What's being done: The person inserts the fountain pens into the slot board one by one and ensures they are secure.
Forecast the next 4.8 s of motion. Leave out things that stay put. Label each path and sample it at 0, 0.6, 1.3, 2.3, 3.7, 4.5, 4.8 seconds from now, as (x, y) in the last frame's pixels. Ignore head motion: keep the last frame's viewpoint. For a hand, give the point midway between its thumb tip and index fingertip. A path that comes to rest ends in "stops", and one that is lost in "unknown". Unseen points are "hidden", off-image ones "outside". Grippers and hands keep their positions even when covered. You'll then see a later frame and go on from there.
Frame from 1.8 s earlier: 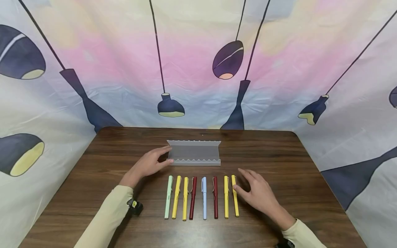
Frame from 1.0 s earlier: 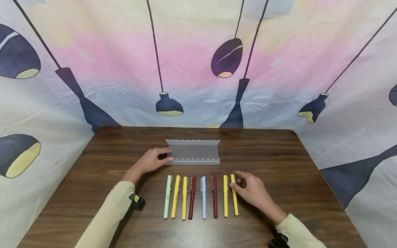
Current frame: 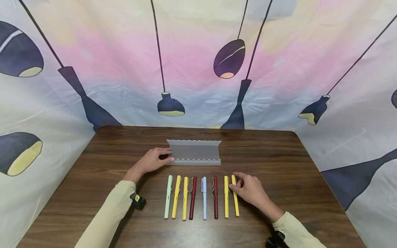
yellow fountain pen: (236, 196) (237, 196) (241, 187) (237, 167) (222, 143) (219, 147) (218, 147)
right hand: (227, 182) (229, 181) (233, 173) (228, 154) (218, 133) (214, 138) (213, 138)

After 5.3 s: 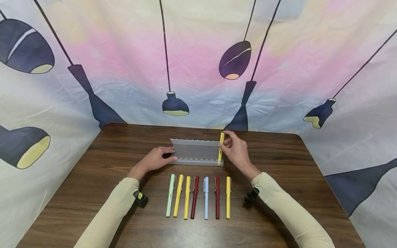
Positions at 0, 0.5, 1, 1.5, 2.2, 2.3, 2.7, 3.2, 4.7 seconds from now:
yellow fountain pen: (228, 198) (228, 198) (228, 198) (228, 198) (228, 198) (228, 198) (228, 197) (228, 197) (232, 190)
right hand: (216, 139) (216, 138) (226, 148) (229, 166) (223, 181) (223, 181) (222, 181) (220, 181) (223, 175)

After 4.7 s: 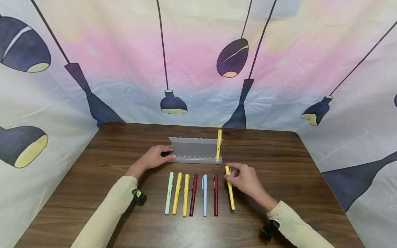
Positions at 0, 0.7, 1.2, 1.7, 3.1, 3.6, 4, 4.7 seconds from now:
yellow fountain pen: (230, 188) (230, 177) (228, 168) (225, 159) (215, 142) (214, 143) stops
right hand: (221, 173) (221, 162) (220, 153) (217, 145) (209, 130) (208, 132) stops

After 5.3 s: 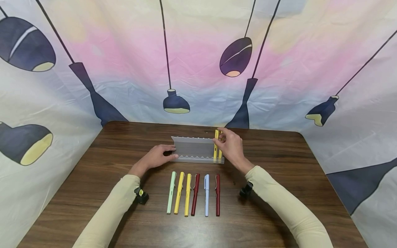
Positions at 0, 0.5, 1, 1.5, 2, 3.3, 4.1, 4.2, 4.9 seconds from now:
dark red fountain pen: (218, 195) (218, 195) (218, 195) (218, 195) (218, 195) (218, 195) (220, 195) (221, 195) (222, 185)
right hand: (211, 134) (213, 135) (218, 147) (217, 167) (213, 177) (209, 180) (211, 179) (212, 178) (213, 166)

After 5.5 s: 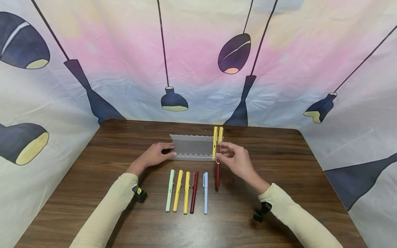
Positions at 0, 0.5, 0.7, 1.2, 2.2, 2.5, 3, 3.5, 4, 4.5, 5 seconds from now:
dark red fountain pen: (218, 167) (217, 156) (215, 151) (212, 141) stops
right hand: (212, 150) (211, 140) (210, 136) (207, 128) (205, 131) (204, 132) (204, 131) (204, 130) (206, 132) (210, 142) (205, 160)

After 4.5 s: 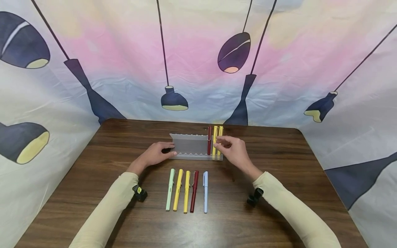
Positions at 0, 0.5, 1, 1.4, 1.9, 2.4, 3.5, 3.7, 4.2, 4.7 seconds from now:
light blue fountain pen: (206, 192) (206, 192) (206, 192) (206, 192) (206, 192) (206, 192) (210, 192) (211, 190) (210, 177) (209, 162)
right hand: (210, 142) (205, 159) (200, 172) (199, 176) (197, 176) (197, 177) (200, 177) (201, 174) (202, 161) (203, 147)

